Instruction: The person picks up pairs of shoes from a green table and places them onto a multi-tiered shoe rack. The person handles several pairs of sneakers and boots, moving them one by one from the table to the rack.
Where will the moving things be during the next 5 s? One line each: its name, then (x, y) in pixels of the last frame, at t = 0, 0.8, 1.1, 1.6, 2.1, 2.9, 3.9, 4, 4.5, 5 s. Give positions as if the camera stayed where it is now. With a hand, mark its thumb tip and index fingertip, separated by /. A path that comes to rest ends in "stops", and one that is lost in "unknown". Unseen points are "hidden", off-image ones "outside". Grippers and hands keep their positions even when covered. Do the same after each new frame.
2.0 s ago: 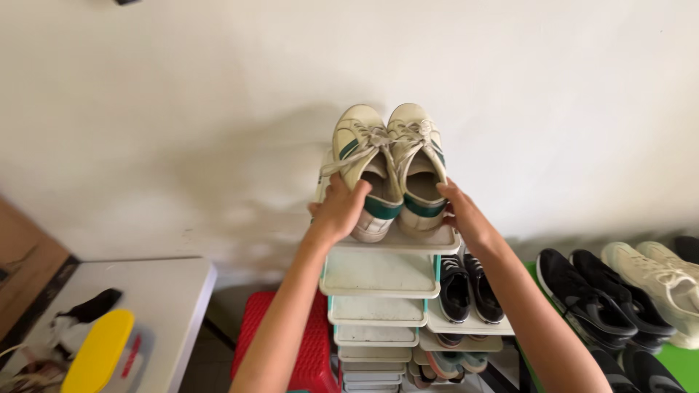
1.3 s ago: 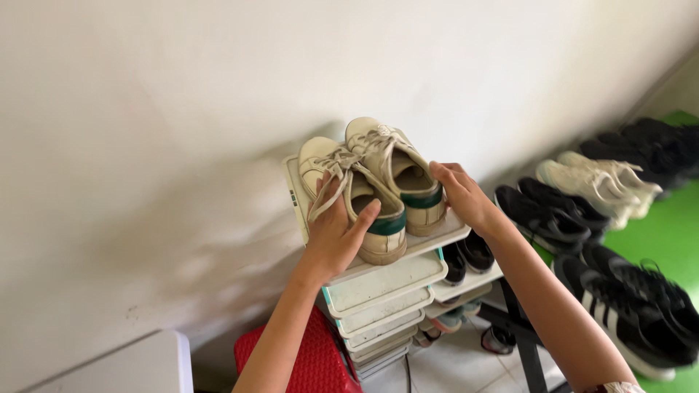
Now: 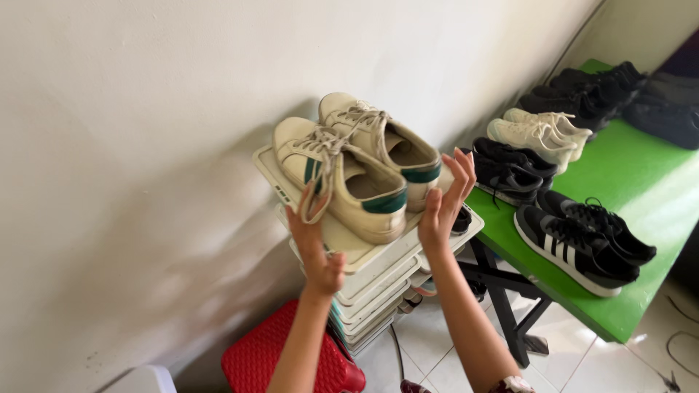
white sneaker with green heel (left shoe): (339, 180) (324, 202) (330, 209) (330, 209) (330, 209) hidden hidden hidden hidden hidden
white sneaker with green heel (right shoe): (382, 147) (382, 171) (382, 171) (382, 171) (382, 171) hidden hidden hidden hidden hidden
left hand: (333, 255)/(324, 194) (320, 267)/(313, 215) (335, 299)/(317, 252) (409, 374)/(384, 335) outside outside outside outside outside (633, 143)/(613, 138)
right hand: (438, 191)/(445, 161) (357, 252)/(388, 228) (362, 279)/(394, 254) (467, 365)/(520, 349) outside outside outside outside outside (646, 133)/(627, 129)

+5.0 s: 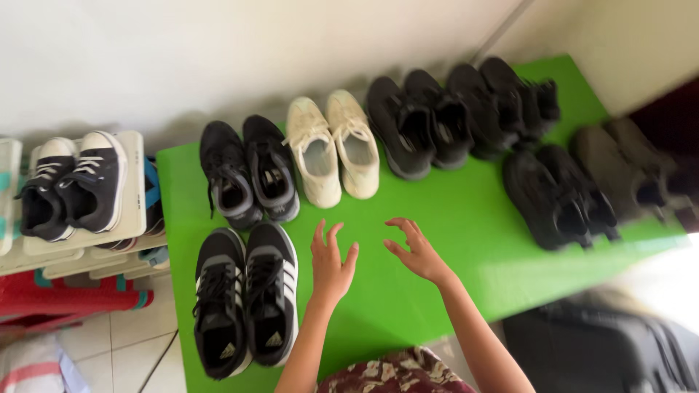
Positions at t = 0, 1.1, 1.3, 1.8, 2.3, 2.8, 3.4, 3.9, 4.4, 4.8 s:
cream sneaker (left shoe): (312, 151) (316, 161) (320, 162) (330, 182) (339, 233) (344, 275) (359, 308) (352, 294) (352, 313) (360, 350)
cream sneaker (right shoe): (354, 143) (361, 162) (371, 181) (392, 231) (399, 273) (404, 285) (399, 282) (399, 284) (400, 321) (418, 374)
left hand: (356, 245)/(340, 224) (344, 200)/(332, 193) (345, 202)/(332, 196) (345, 230)/(334, 222) (352, 302)/(340, 292) (369, 347)/(358, 336) (386, 358)/(352, 340) (361, 331)/(340, 317) (350, 361)/(334, 330) outside/(341, 360)
right hand: (387, 243)/(389, 223) (383, 198)/(387, 182) (393, 215)/(397, 199) (414, 271)/(417, 253) (421, 326)/(430, 303) (424, 326)/(431, 301) (421, 310)/(422, 292) (418, 310)/(413, 287) (410, 355)/(415, 324) outside/(436, 378)

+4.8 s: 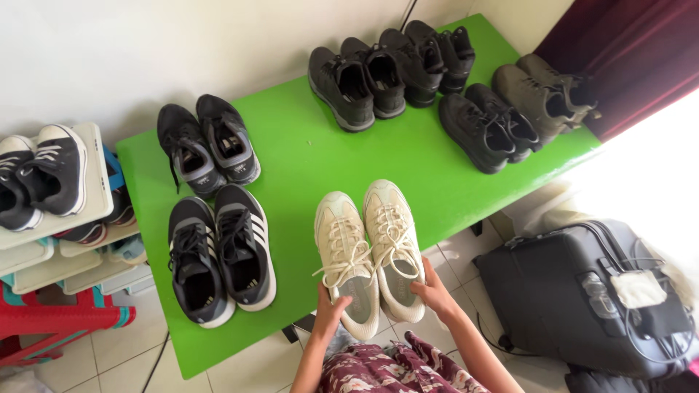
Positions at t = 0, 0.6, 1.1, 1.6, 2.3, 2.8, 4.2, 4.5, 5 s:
cream sneaker (left shoe): (346, 262) (364, 356) outside outside outside outside outside outside outside
cream sneaker (right shoe): (394, 249) (410, 312) (339, 363) outside (52, 370) outside outside outside outside
left hand: (348, 297)/(330, 269) (367, 389)/(345, 363) outside outside outside outside outside outside outside
right hand: (412, 286)/(412, 257) (444, 367)/(428, 323) outside/(359, 376) outside outside/(52, 388) outside outside outside outside

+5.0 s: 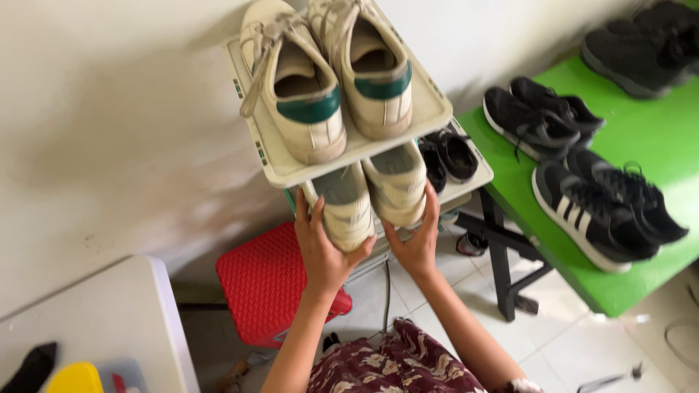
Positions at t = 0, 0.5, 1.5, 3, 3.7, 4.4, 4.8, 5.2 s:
cream sneaker (left shoe): (342, 205) (319, 209) (367, 218) (355, 227) hidden hidden hidden hidden
cream sneaker (right shoe): (396, 183) (388, 180) (400, 192) (381, 162) (381, 162) hidden hidden hidden
left hand: (374, 237)/(318, 200) (351, 231)/(302, 191) (386, 231)/(323, 210) (498, 389)/(466, 339) outside outside outside outside
right hand: (386, 218)/(431, 186) (368, 210)/(414, 178) (399, 230)/(442, 191) outside/(581, 386) outside outside outside outside

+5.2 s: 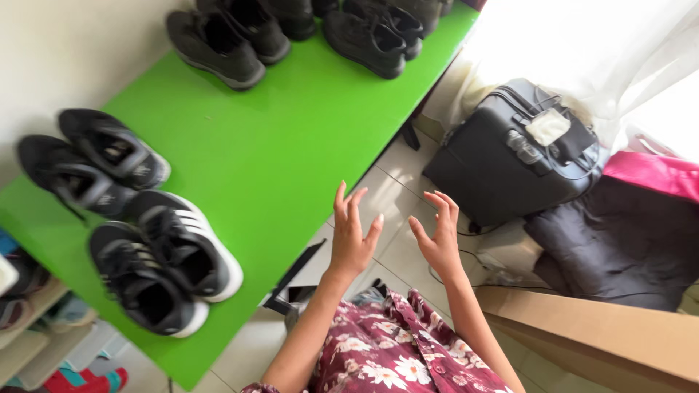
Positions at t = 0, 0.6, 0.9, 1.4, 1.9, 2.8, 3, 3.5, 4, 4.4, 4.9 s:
black leather shoe with heel tab (left shoe): (364, 45) (364, 45) (364, 45) (364, 45) (360, 46) (358, 74) (358, 79) (361, 83) (385, 93) (425, 142) (421, 239)
black leather shoe with heel tab (right shoe): (388, 26) (388, 26) (388, 26) (388, 26) (383, 20) (377, 58) (378, 64) (386, 59) (407, 56) (433, 94) (422, 179)
left hand: (380, 217)/(362, 189) (445, 111)/(430, 90) (420, 58)/(403, 45) (387, 54)/(362, 65) (384, 60)/(361, 70) (384, 88)/(350, 93) (377, 95)/(349, 97) (380, 98)/(348, 99) (420, 111)/(377, 112) (470, 154)/(425, 166) (474, 243)/(430, 270)
right hand: (411, 220)/(426, 196) (476, 111)/(484, 95) (455, 48)/(455, 37) (427, 14)/(427, 12) (414, 40)/(409, 21) (408, 68)/(401, 58) (409, 73)/(399, 60) (418, 70)/(403, 59) (452, 72)/(430, 45) (488, 97)/(452, 77) (483, 168)/(438, 154)

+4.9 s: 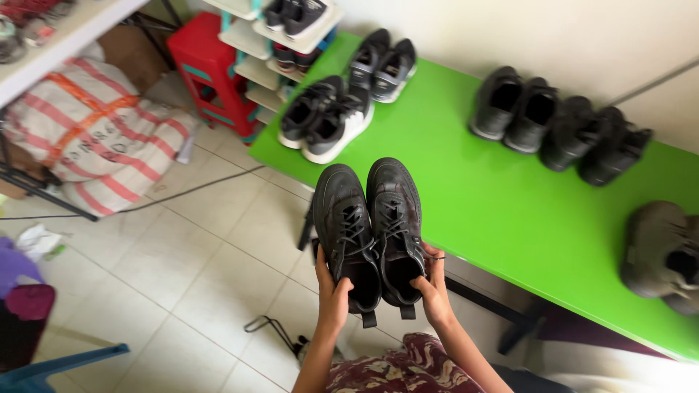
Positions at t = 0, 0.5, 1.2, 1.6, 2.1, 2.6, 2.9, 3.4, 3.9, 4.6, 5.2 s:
black leather shoe with heel tab (left shoe): (345, 238) (243, 230) (162, 148) (152, 103) (139, 38) (168, 8) (192, 1) (215, 5) (221, 7) outside outside
black leather shoe with heel tab (right shoe): (395, 231) (300, 220) (224, 140) (208, 101) (193, 53) (214, 31) (229, 21) (243, 29) (242, 29) outside outside
left hand: (346, 281)/(321, 245) (248, 275)/(224, 242) (177, 188)/(151, 168) (164, 139)/(141, 123) (139, 71)/(130, 53) (161, 37)/(160, 18) (184, 24)/(183, 12) (207, 6)/outside outside outside (216, 4)/outside
right hand: (416, 283)/(420, 241) (315, 268)/(324, 228) (240, 167)/(244, 140) (220, 121)/(225, 98) (193, 73)/(207, 57) (209, 48)/(227, 39) (224, 32)/(241, 26) (245, 18)/(260, 17) (251, 15)/(263, 21) outside outside

